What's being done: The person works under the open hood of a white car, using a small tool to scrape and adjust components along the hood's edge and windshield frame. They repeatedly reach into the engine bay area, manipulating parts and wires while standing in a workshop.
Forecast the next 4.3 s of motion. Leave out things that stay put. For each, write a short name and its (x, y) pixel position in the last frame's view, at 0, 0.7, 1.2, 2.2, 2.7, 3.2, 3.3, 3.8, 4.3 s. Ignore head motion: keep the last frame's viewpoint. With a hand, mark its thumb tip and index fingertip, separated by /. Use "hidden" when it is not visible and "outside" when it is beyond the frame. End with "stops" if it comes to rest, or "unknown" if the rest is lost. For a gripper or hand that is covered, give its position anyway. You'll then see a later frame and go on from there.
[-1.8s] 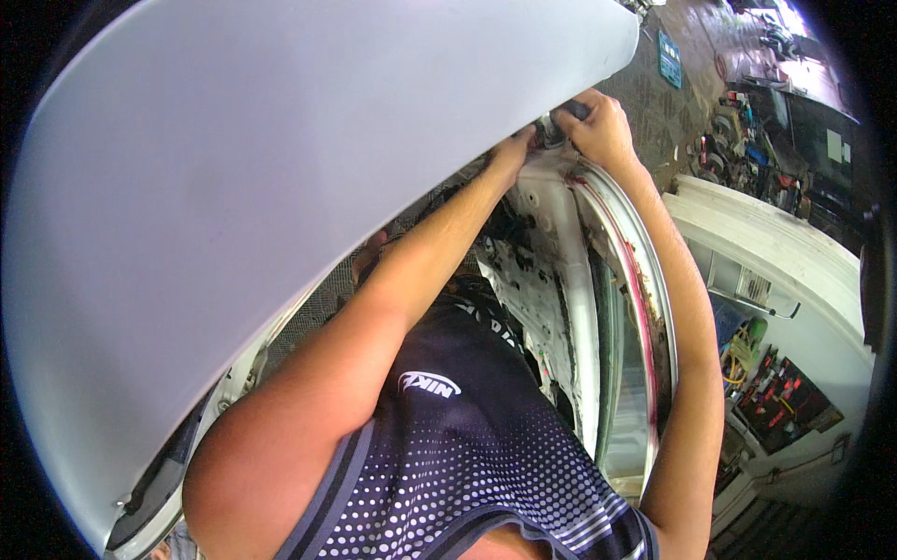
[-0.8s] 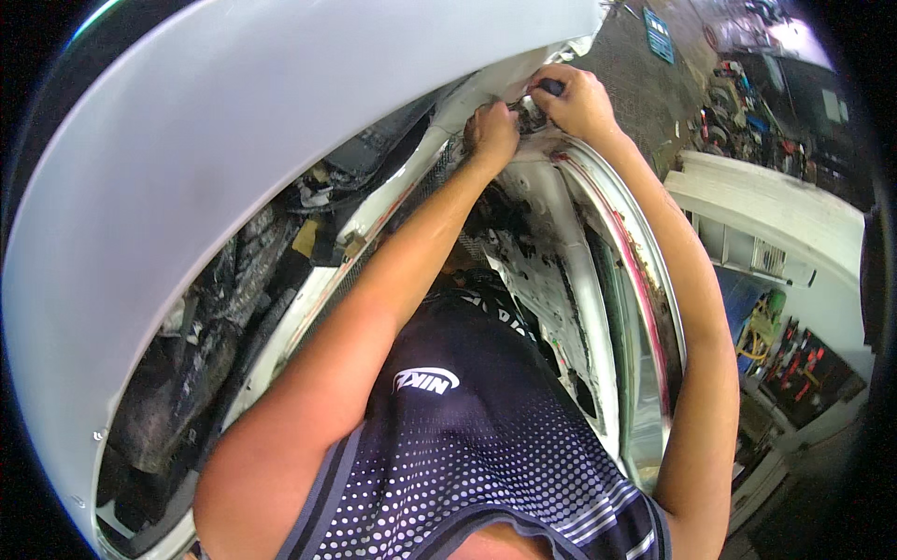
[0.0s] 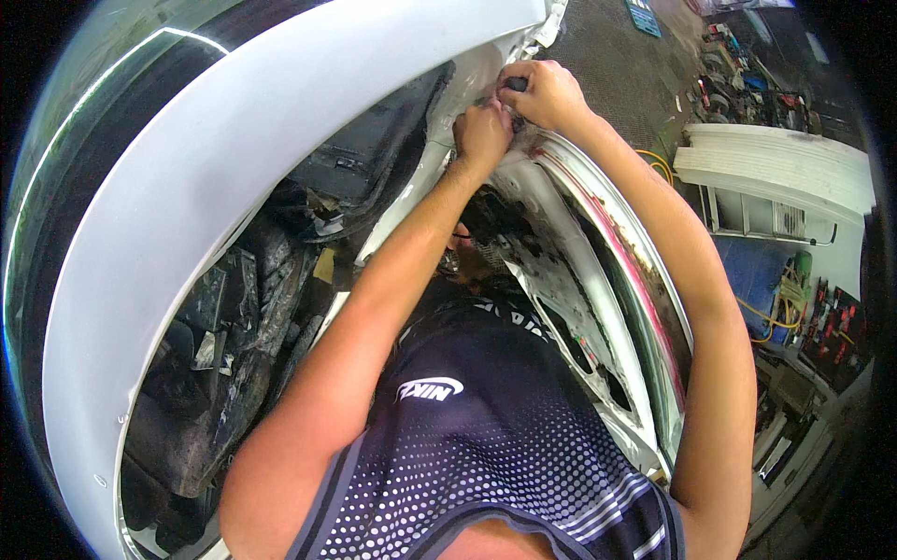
dark cloth rag: (516, 85) (517, 80) (521, 78) (530, 78) (533, 76) hidden hidden hidden hidden
left hand: (497, 106)/(490, 114) (488, 121)/(484, 124) (509, 104)/(509, 107) (478, 139)/(480, 132) (512, 125)/(514, 115) (511, 121)/(504, 115) (492, 125)/(485, 109) (542, 101)/(544, 107) (540, 108)/(542, 110)
right hand: (501, 95)/(504, 87) (501, 88)/(502, 79) (506, 82)/(506, 75) (513, 84)/(515, 80) (513, 81)/(513, 78) (524, 84)/(525, 80) (512, 79)/(515, 73) (539, 81)/(546, 80) (537, 78)/(542, 76)

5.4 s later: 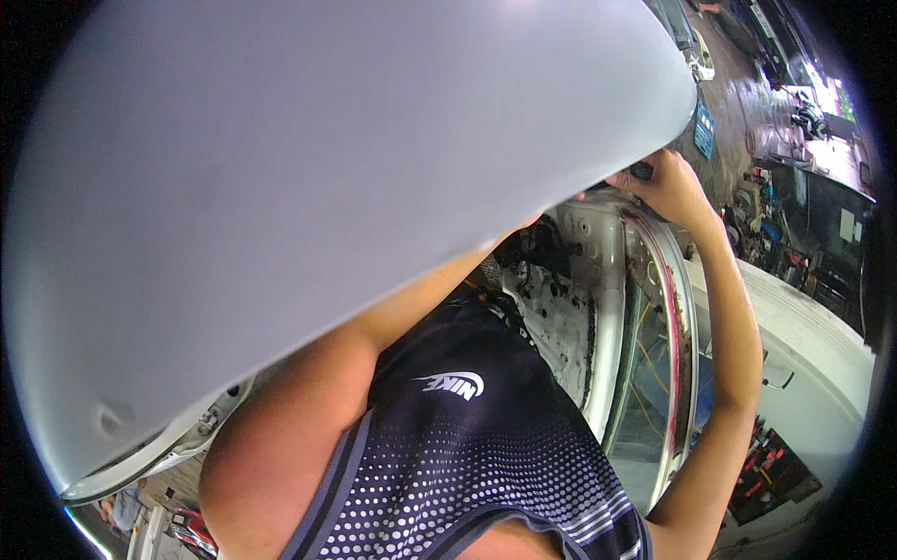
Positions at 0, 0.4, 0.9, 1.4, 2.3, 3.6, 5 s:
dark cloth rag: (641, 171) (643, 175) (646, 178) (636, 176) (609, 164) (610, 168) (633, 163)
left hand: (580, 171)/(593, 169) (599, 172)/(600, 175) (617, 183)/(619, 176) (604, 176)/(605, 177) (591, 165)/(586, 169) (594, 169)/(590, 173) (540, 179)/(540, 167)
right hand: (615, 176)/(629, 163) (624, 174)/(628, 161) (625, 177)/(637, 173) (618, 173)/(627, 175) (597, 175)/(613, 172) (602, 181)/(615, 176) (611, 159)/(619, 162)

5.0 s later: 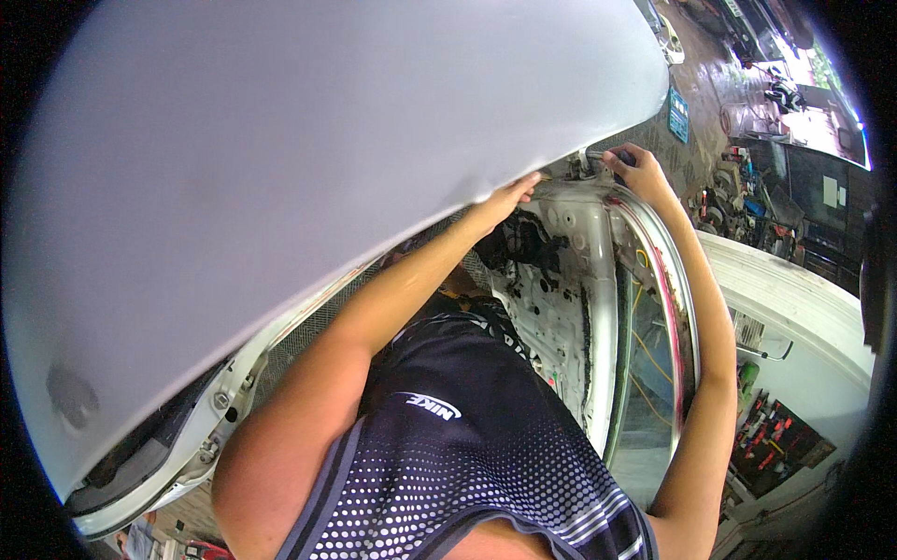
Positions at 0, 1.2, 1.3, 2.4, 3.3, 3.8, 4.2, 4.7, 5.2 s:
dark cloth rag: (624, 157) (639, 177) (638, 177) (634, 167) (629, 164) (631, 166) (640, 177) (664, 171) (654, 165)
left hand: (531, 178)/(530, 166) (593, 179)/(598, 181) (592, 182)/(597, 184) (556, 172)/(551, 171) (590, 174)/(589, 169) (590, 186)/(590, 177) (611, 209)/(620, 208) (602, 189)/(611, 182) (595, 191)/(602, 190)
right hand: (601, 154)/(609, 157) (617, 170)/(623, 171) (618, 171)/(624, 173) (615, 163)/(623, 165) (611, 160)/(620, 161) (610, 162)/(619, 163) (619, 175)/(629, 173) (640, 156)/(648, 169) (639, 154)/(641, 164)

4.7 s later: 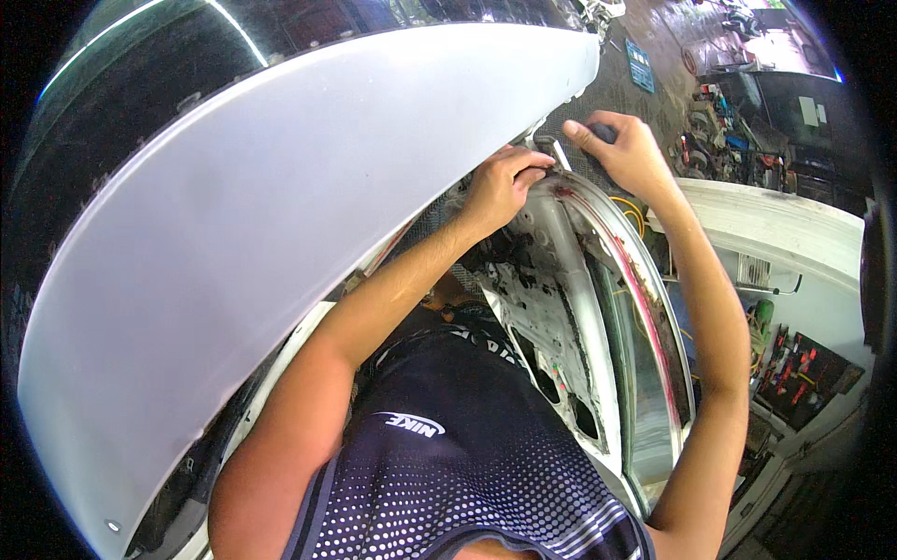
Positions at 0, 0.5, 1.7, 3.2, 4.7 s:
dark cloth rag: (601, 136) (589, 133) (593, 137) (583, 139) (584, 145)
left hand: (541, 172)/(549, 164) (538, 174)/(545, 171) (548, 148)/(542, 148) (545, 178)/(550, 172) (545, 170)/(536, 163)

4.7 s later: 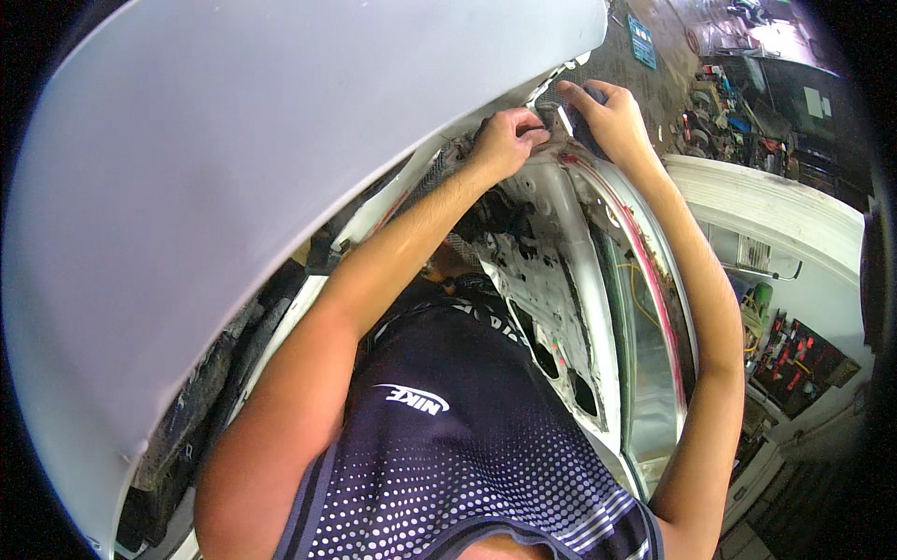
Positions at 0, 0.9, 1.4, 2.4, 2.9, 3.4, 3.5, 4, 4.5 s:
dark cloth rag: (589, 112) (589, 109) (588, 109) (503, 283) (479, 325) (462, 321) (462, 323) (461, 333) (500, 344)
small black sanding pad: (530, 130) (539, 142) (540, 141) (424, 179) (407, 289) (411, 316) (395, 303) (396, 319) (453, 296)
left hand: (546, 136)/(537, 130) (537, 140)/(538, 136) (538, 143)/(544, 140) (427, 182)/(416, 158) (409, 280)/(405, 268) (419, 320)/(415, 311) (402, 305)/(397, 295) (404, 321)/(398, 313) (453, 297)/(450, 280)
right hand: (562, 83)/(574, 103) (564, 83)/(576, 104) (560, 83)/(573, 102) (466, 149)/(487, 125) (501, 309)/(486, 312) (463, 309)/(465, 306) (454, 299)/(457, 297) (468, 327)/(461, 327) (518, 348)/(502, 314)

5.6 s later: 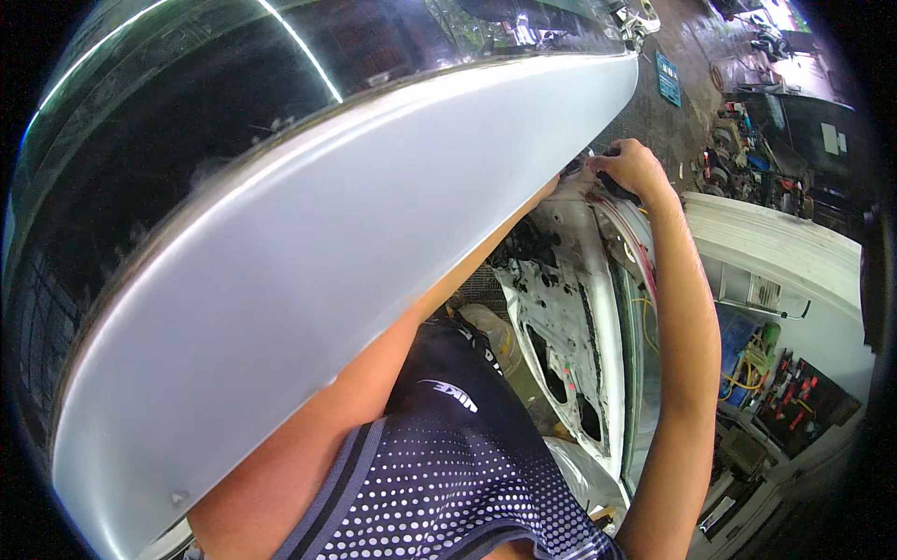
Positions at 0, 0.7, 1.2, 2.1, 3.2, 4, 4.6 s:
dark cloth rag: (612, 168) (614, 178) (569, 197) (486, 233) (644, 119) stops
small black sanding pad: hidden hidden (531, 163) (507, 194) (508, 157) (535, 147) hidden
left hand: (555, 162)/(544, 152) (562, 173)/(558, 167) (538, 168)/(536, 163) (507, 212)/(502, 196) (639, 129)/(653, 130) (637, 134)/(644, 125) (642, 138)/(651, 127)
right hand: (591, 160)/(610, 154) (598, 176)/(610, 169) (594, 174)/(598, 163) (511, 186)/(499, 182) (513, 161)/(513, 165) (550, 141)/(539, 136) (560, 141)/(545, 143)

